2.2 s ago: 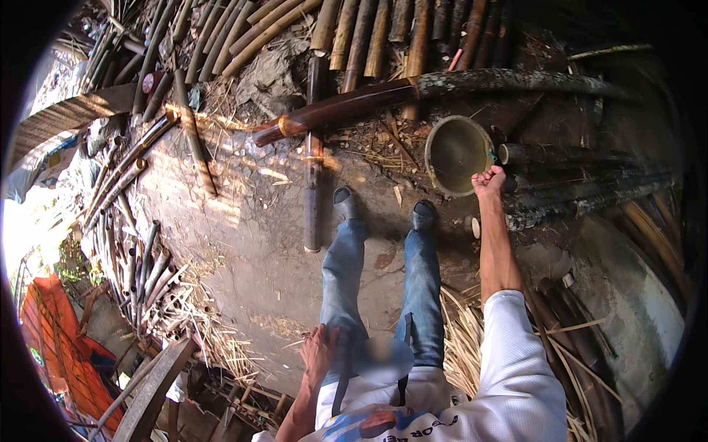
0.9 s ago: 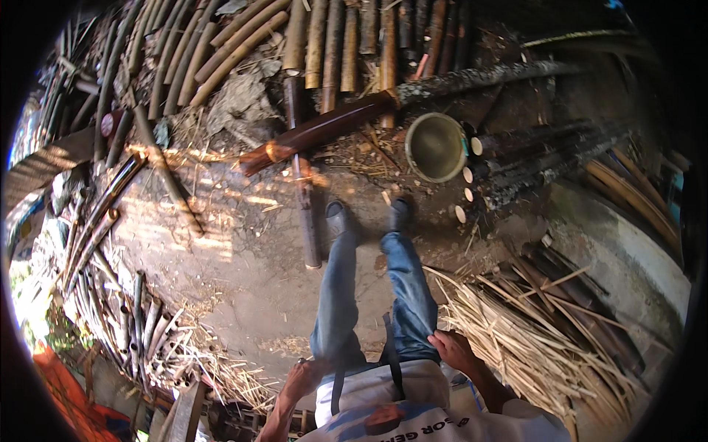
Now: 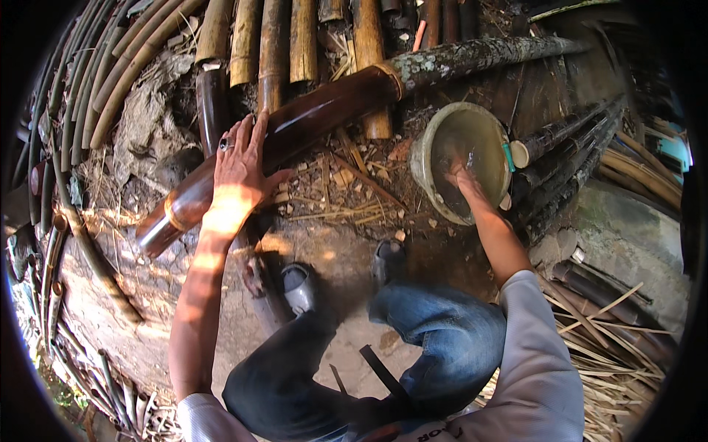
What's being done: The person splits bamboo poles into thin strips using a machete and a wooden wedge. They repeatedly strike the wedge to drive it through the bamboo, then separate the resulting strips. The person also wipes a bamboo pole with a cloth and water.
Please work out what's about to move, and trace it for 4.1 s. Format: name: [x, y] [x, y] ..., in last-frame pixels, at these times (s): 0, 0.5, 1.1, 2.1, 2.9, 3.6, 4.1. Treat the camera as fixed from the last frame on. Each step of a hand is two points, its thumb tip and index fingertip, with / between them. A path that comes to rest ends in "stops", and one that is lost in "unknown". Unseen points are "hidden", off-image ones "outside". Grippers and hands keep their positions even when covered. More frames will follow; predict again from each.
long dark brown bamboo pole: [382, 84] [377, 77] [337, 96] [294, 132] [287, 139] [286, 126] [270, 137]
pale scrubbing cloth: hidden hidden [482, 153] [399, 65] [316, 108] [287, 109] [236, 152]
left hand: [285, 174]/[263, 110] [271, 163]/[252, 108] [227, 200]/[207, 154] [202, 241]/[169, 206] [185, 270]/[154, 228] [168, 248]/[139, 232] [173, 253]/[141, 232]
right hand: [443, 162]/[448, 139] [431, 162]/[434, 153] [496, 154]/[481, 134] [372, 70]/[371, 68] [293, 117]/[290, 110] [251, 129]/[247, 110] [216, 160]/[222, 149]

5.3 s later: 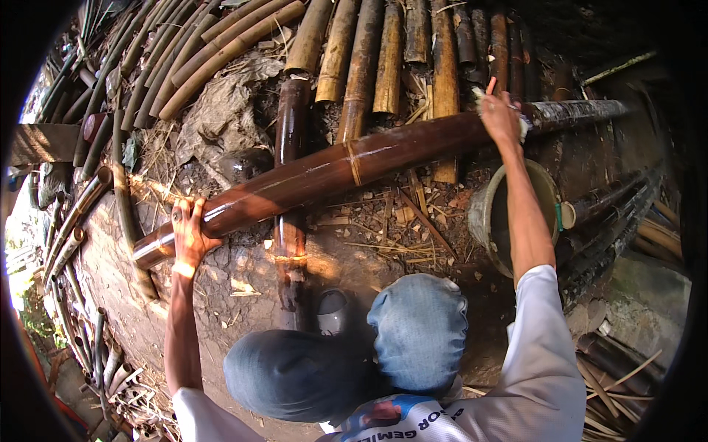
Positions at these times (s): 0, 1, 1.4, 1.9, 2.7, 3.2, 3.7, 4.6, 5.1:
long dark brown bamboo pole: [360, 160] [366, 167] [368, 169] [368, 180] [361, 181] [373, 178] [367, 176] [369, 173] [371, 166]
pale scrubbing cloth: [503, 114] [448, 136] [505, 135] [480, 145] [468, 142] [514, 143] [510, 143] [478, 140] [510, 215]
left hand: [215, 237]/[198, 194] [218, 237]/[194, 194] [220, 229]/[197, 195] [212, 243]/[189, 219] [205, 241]/[189, 210] [209, 232]/[189, 206] [211, 237]/[200, 194] [205, 227]/[197, 200] [242, 210]/[211, 178]
right hand: [478, 94]/[480, 92] [409, 138]/[412, 141] [459, 123]/[455, 122] [444, 141]/[446, 149] [433, 142]/[432, 148] [480, 131]/[481, 131] [477, 134]/[476, 132] [452, 140]/[449, 132] [506, 210]/[512, 209]

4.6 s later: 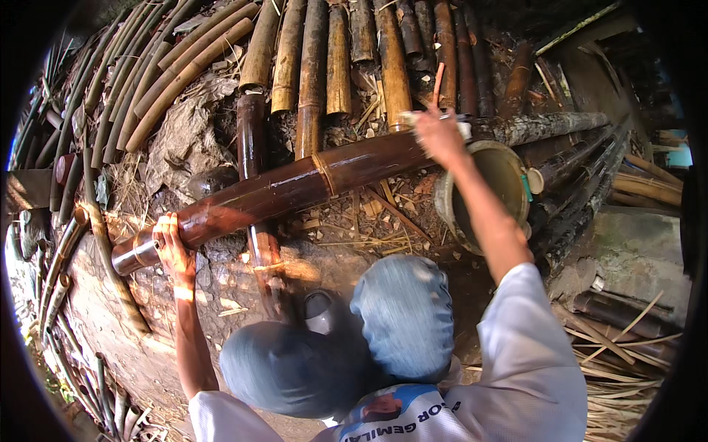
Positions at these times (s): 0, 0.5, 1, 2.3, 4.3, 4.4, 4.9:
long dark brown bamboo pole: [337, 171] [339, 164] [326, 170] [304, 175] [322, 180] [326, 177] [328, 186]
pale scrubbing cloth: [440, 125] [483, 195] [378, 146] [259, 184] [439, 123] [446, 120] [396, 136]
left hand: [186, 243]/[175, 217] [219, 221]/[186, 193] [298, 126]/[302, 121] [192, 270]/[173, 227] [198, 271]/[175, 231] [198, 269]/[178, 227] [204, 273]/[183, 248]
right hand: [414, 129]/[411, 122] [478, 190]/[484, 188] [349, 156]/[351, 146] [251, 200]/[247, 186] [368, 143]/[374, 140] [377, 131]/[386, 136] [363, 148]/[369, 152]

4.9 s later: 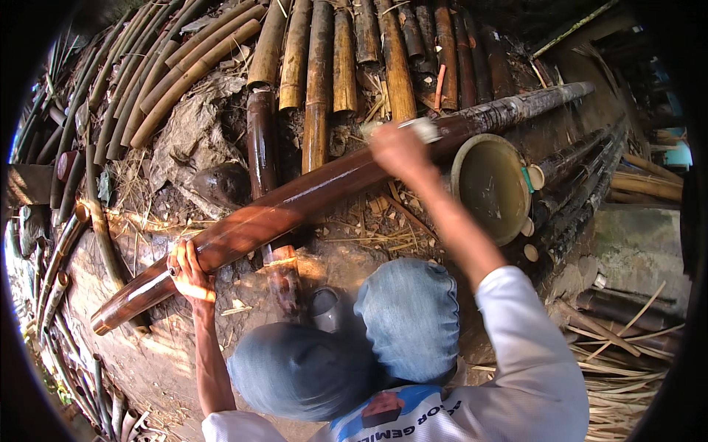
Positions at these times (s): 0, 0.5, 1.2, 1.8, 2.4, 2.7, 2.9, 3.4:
pale scrubbing cloth: [407, 131] [358, 154] [459, 121] [370, 144] [325, 160] [406, 135] [374, 147] [429, 134]
left hand: [207, 267]/[188, 239] [212, 261]/[192, 236] [206, 270]/[187, 223] [199, 258]/[181, 228] [203, 257]/[179, 211] [205, 262]/[182, 216] [203, 268]/[179, 227] [203, 265]/[181, 243]
right hand: [374, 143]/[380, 147] [329, 163]/[336, 165] [421, 123]/[421, 125] [334, 156]/[341, 160] [316, 166]/[326, 170] [374, 143]/[380, 152] [349, 155]/[355, 155] [398, 142]/[398, 146]

